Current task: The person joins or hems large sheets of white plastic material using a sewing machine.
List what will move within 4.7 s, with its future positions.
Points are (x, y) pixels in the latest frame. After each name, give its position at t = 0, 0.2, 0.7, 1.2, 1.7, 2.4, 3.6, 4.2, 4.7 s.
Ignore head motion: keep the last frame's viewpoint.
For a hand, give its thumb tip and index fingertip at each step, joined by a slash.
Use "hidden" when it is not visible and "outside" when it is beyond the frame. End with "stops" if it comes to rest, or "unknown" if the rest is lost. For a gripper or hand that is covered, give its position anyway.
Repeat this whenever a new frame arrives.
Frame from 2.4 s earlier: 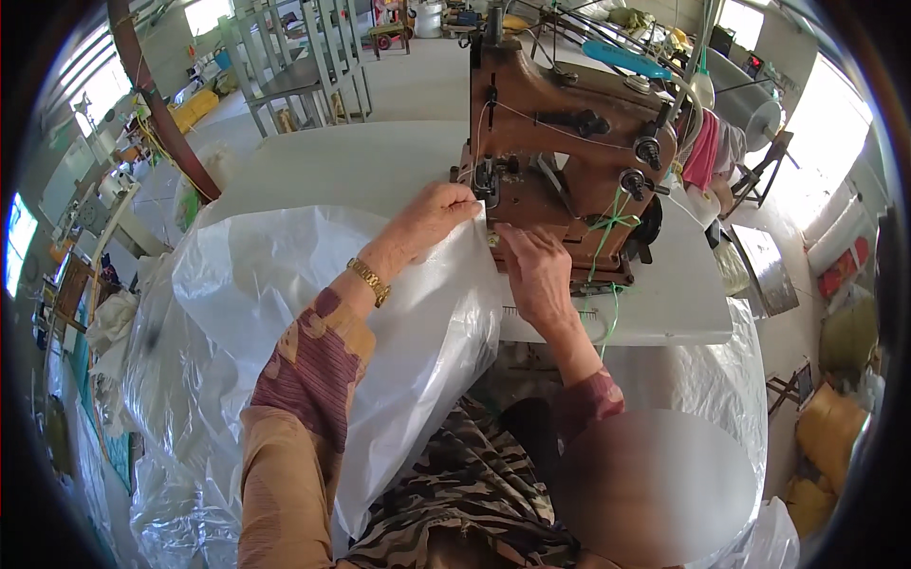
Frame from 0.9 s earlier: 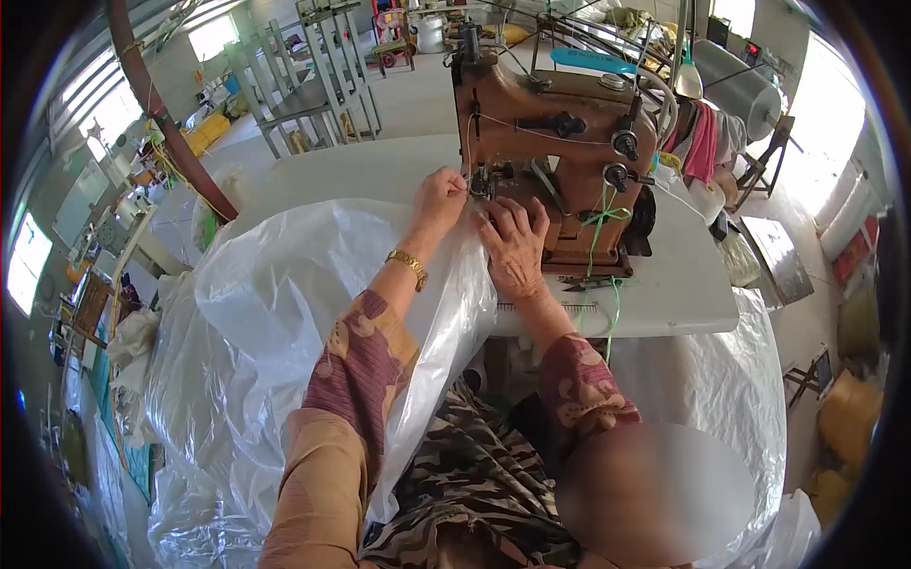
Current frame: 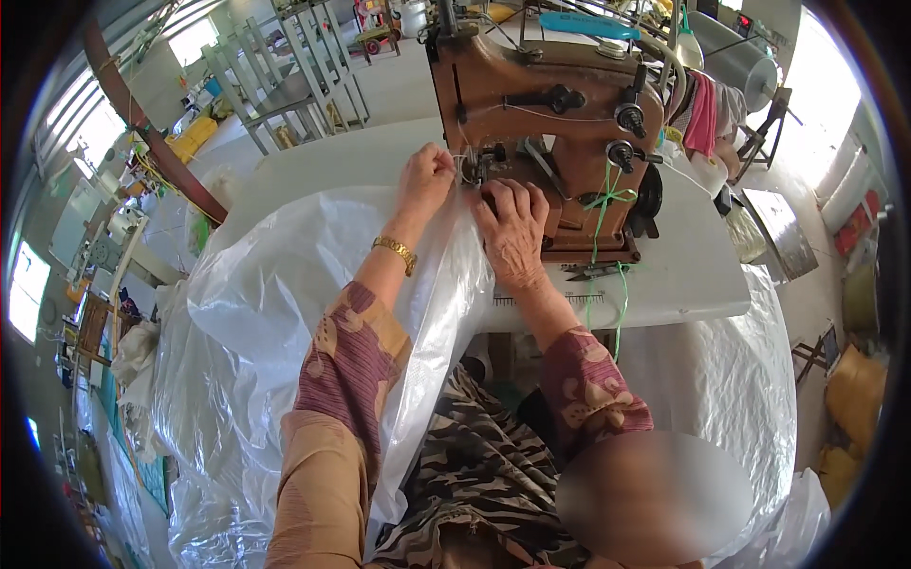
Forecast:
large white plastic sheet: (327, 277) (321, 278) (325, 308) (330, 341) (328, 337) (321, 386) (298, 402) (325, 348) (322, 360)
left hand: (449, 168)/(446, 166) (449, 170)/(443, 164) (388, 448)/(367, 395) (410, 444)/(399, 422) (350, 412)/(345, 392) (367, 427)/(351, 422) (379, 436)/(366, 438) (337, 411)/(325, 409) (339, 409)/(331, 409)
right hand: (482, 221)/(477, 196) (482, 218)/(474, 192) (486, 222)/(478, 188) (480, 324)/(483, 306) (458, 354)/(454, 361) (462, 409)/(444, 400) (359, 498)/(341, 497) (320, 380)/(320, 352) (467, 327)/(475, 318)

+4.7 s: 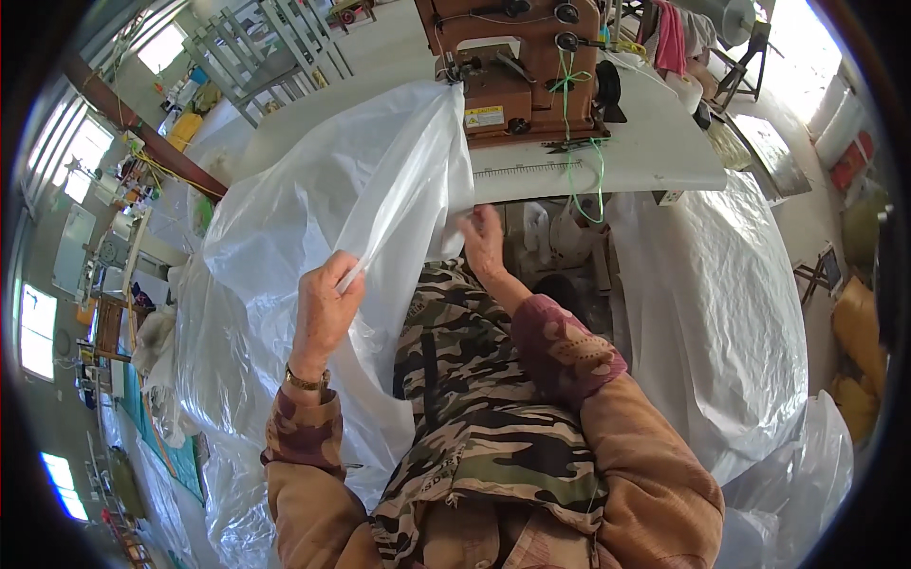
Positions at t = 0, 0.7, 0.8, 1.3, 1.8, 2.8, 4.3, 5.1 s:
large white plastic sheet: (342, 228) (345, 228) (345, 232) (342, 236) (333, 222) (338, 242) (332, 261) (331, 266)
left hand: (358, 274)/(351, 274) (396, 278)/(397, 267) (411, 287)/(412, 277) (410, 295)/(408, 293) (343, 238)/(338, 235) (438, 297)/(434, 296) (438, 307)/(438, 280) (434, 307)/(433, 284)
right hand: (468, 217)/(474, 210) (449, 277)/(439, 282) (428, 301)/(431, 304) (412, 337)/(417, 324) (352, 331)/(351, 325) (393, 263)/(383, 250) (459, 156)/(441, 156) (452, 166)/(448, 161)

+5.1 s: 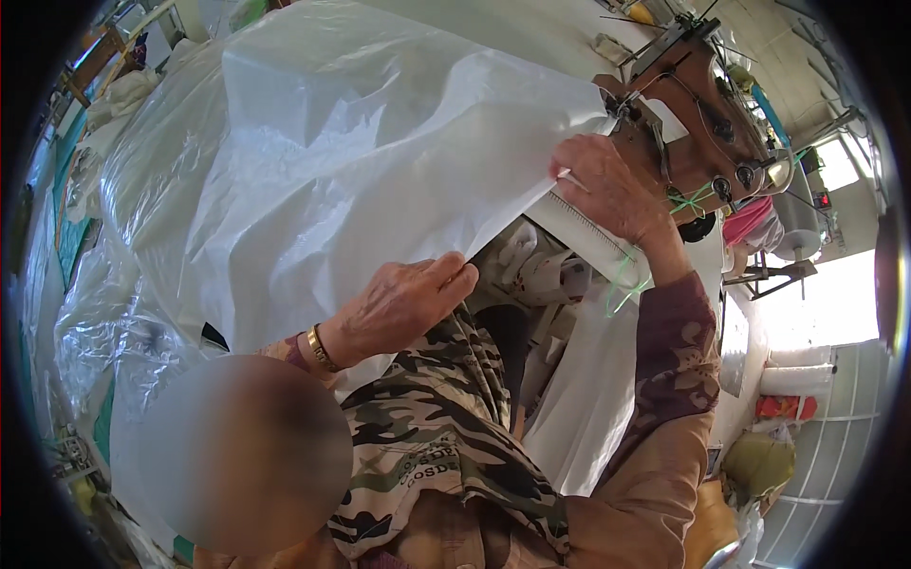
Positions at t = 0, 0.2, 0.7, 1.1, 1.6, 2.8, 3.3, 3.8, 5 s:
large white plastic sheet: (370, 171) (367, 174) (372, 172) (377, 163) (376, 168) (377, 156) (373, 154) (399, 144) (495, 107)
left hand: (448, 296)/(467, 276) (444, 283)/(469, 257) (444, 275)/(468, 246) (488, 245)/(507, 219) (478, 250)/(500, 222) (483, 223)/(492, 208) (488, 243)/(502, 233) (492, 264)/(510, 250) (580, 144)/(581, 139)
right hand: (563, 185)/(561, 174) (571, 180)/(570, 172) (540, 208)/(542, 202) (529, 214)/(542, 205) (560, 168)/(562, 164) (554, 181)/(560, 171) (555, 186)/(574, 167) (573, 142)/(601, 132) (584, 148)/(605, 130)

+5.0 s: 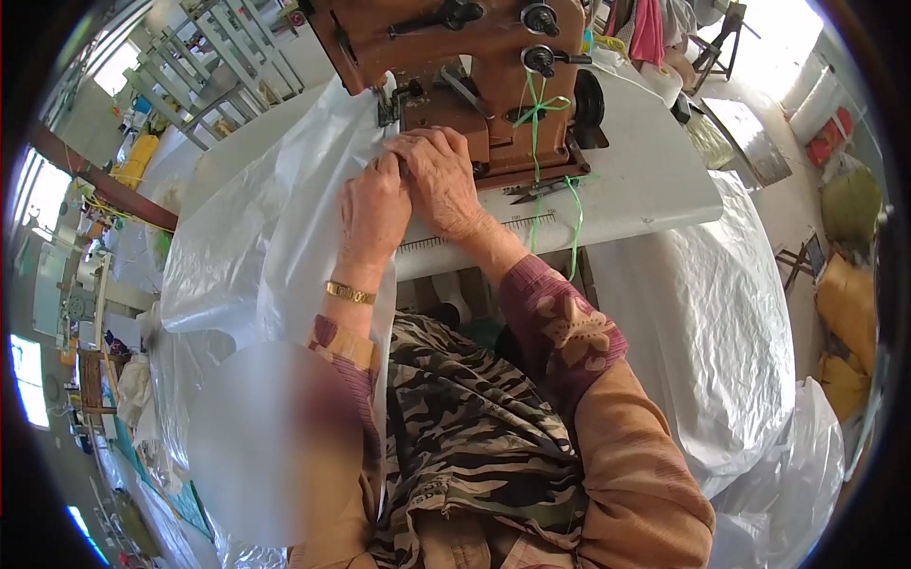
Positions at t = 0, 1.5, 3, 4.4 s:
large white plastic sheet: (299, 242) (333, 312) (327, 347) (341, 373)
left hand: (395, 176)/(392, 171) (299, 250)/(290, 224) (321, 401)/(314, 390) (390, 416)/(379, 425)
right hand: (399, 177)/(391, 147) (408, 403)/(410, 411) (391, 359)/(393, 354) (487, 375)/(499, 371)

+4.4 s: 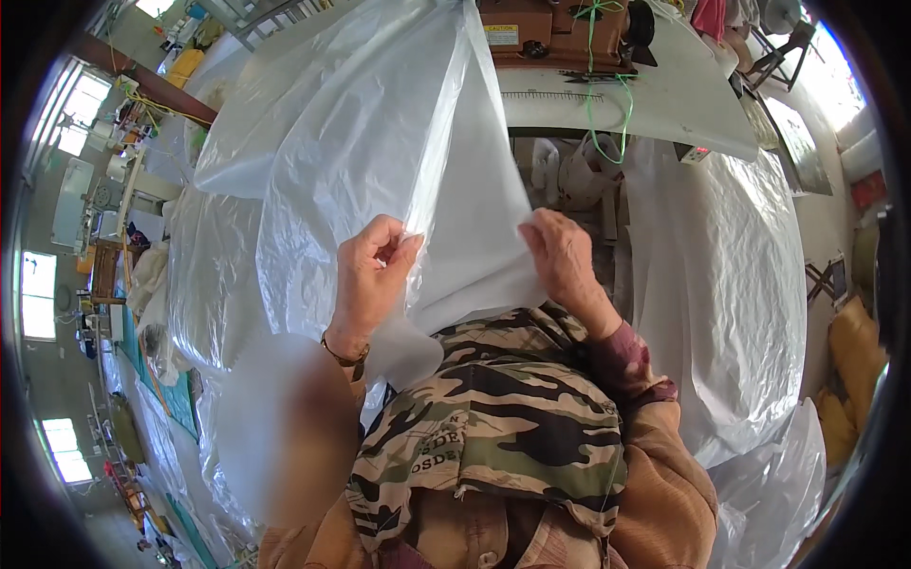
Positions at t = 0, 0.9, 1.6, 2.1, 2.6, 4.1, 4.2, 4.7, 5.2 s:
large white plastic sheet: (377, 192) (373, 165) (319, 161) (337, 180) (330, 197) (318, 173) (316, 170) (327, 159) (358, 116)
left hand: (417, 239)/(403, 249) (371, 229)/(367, 230) (393, 244)/(395, 241) (422, 244)/(425, 235) (429, 234)/(415, 213) (412, 221)/(411, 195) (409, 223)/(410, 198) (421, 231)/(423, 207) (463, 225)/(467, 210)
right hand: (521, 230)/(533, 229) (428, 256)/(432, 236) (391, 222)/(394, 217) (434, 170)/(427, 162) (446, 191)/(419, 180) (439, 147)/(450, 121) (442, 137)/(455, 108) (461, 80)/(464, 56) (464, 65)/(483, 75)

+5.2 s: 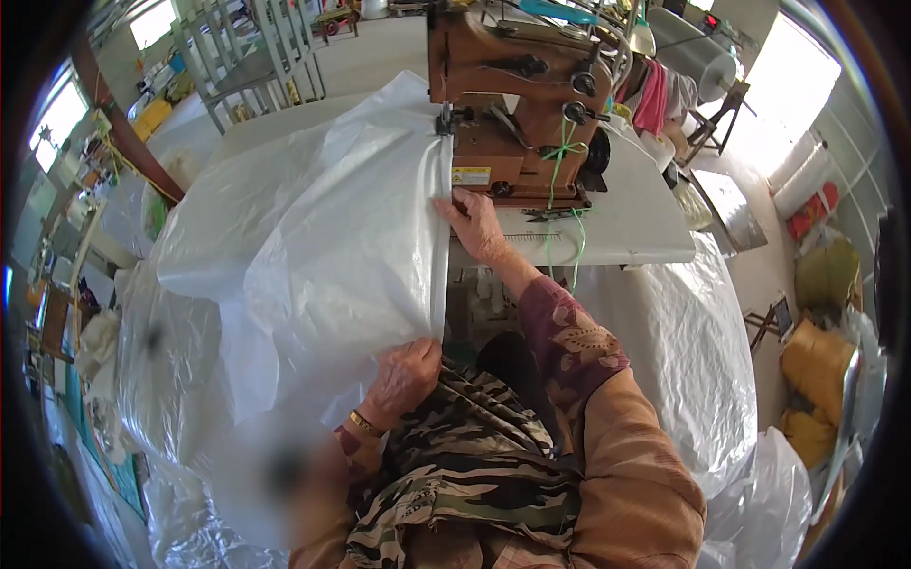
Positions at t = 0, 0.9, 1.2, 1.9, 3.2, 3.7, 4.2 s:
large white plastic sheet: (335, 249) (329, 227) (321, 234) (329, 270) (363, 284) (355, 277) (357, 255)
left hand: (434, 360)/(438, 347) (438, 192)/(435, 190) (434, 197)/(433, 184) (332, 221)/(327, 203) (323, 233)/(322, 213) (316, 236)/(315, 216) (355, 204)/(347, 188)
right hand: (436, 203)/(451, 211) (445, 190)/(439, 200) (444, 192)/(434, 197) (373, 397)/(354, 379) (455, 351)/(461, 343) (430, 381)/(441, 380) (413, 393)/(429, 392)

